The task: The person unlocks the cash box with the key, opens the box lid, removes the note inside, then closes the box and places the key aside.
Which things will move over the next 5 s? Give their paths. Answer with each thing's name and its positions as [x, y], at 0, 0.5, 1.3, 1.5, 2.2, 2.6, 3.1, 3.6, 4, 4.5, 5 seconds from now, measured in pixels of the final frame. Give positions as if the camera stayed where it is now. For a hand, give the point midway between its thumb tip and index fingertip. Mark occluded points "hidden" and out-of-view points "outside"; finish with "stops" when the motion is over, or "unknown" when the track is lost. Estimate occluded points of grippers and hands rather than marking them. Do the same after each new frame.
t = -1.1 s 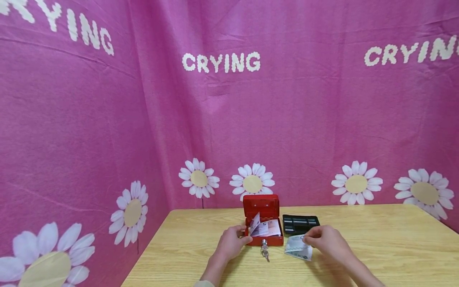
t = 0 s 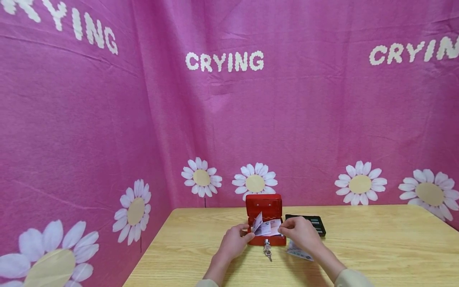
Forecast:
purple 5 banknote: [261, 226] [261, 226] [260, 226] [260, 225] [259, 225] [259, 225] [259, 225] [260, 224] [262, 222] [266, 218] [277, 216]
right hand: [280, 226] [272, 222] [268, 221] [267, 221] [265, 221] [266, 220] [265, 220] [266, 220] [267, 217] [271, 214] [281, 213]

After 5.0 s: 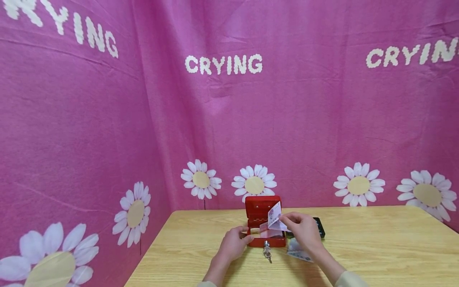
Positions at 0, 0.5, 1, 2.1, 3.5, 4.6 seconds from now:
purple 5 banknote: [277, 218] [289, 221] [304, 221] [328, 237] [327, 245] [327, 245]
right hand: [280, 214] [293, 216] [307, 217] [332, 231] [333, 233] [300, 227]

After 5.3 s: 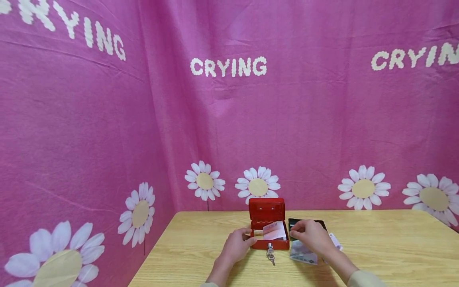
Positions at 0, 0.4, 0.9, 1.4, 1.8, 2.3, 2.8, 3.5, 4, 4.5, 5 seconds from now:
pink 100 banknote: [274, 231] [274, 231] [274, 231] [273, 231] [273, 230] [271, 230] [273, 229] [274, 224] [284, 225] [288, 232] [298, 247]
right hand: [290, 229] [288, 229] [286, 231] [285, 232] [285, 232] [282, 231] [281, 227] [281, 219] [289, 220] [294, 229] [302, 243]

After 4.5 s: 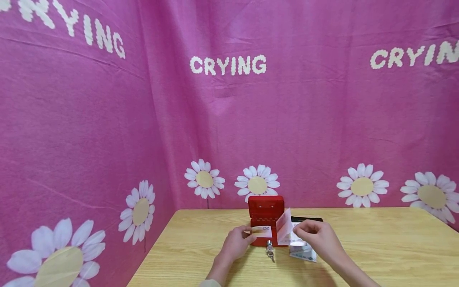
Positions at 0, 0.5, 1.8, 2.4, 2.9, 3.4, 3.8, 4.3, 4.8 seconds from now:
pink 100 banknote: [288, 230] [297, 244] [302, 267] [303, 271] stops
right hand: [293, 226] [301, 240] [313, 263] [318, 270] [319, 265] [303, 248] [287, 233] [281, 224] [279, 225]

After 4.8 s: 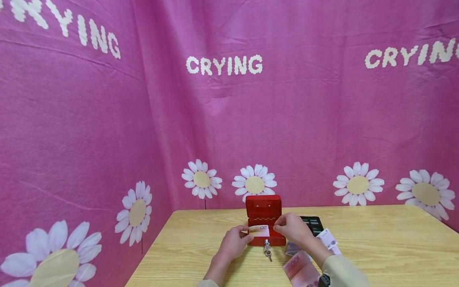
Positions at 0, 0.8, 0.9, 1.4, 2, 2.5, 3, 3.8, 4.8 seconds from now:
right hand: [276, 224] [270, 227] [270, 227] [270, 229] [269, 228] [270, 228] [269, 227] [265, 224] [262, 222]

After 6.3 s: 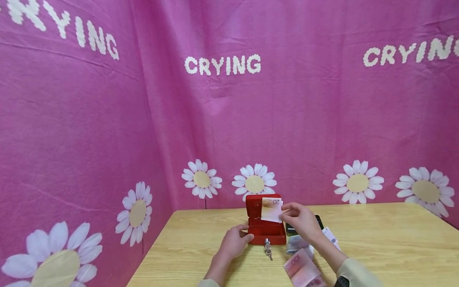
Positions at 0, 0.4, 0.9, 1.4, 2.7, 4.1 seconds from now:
brown 20 banknote: [271, 210] [277, 209] [288, 211] [303, 217] [333, 253] [341, 270]
right hand: [280, 210] [287, 208] [297, 210] [312, 213] [339, 242] [341, 240]

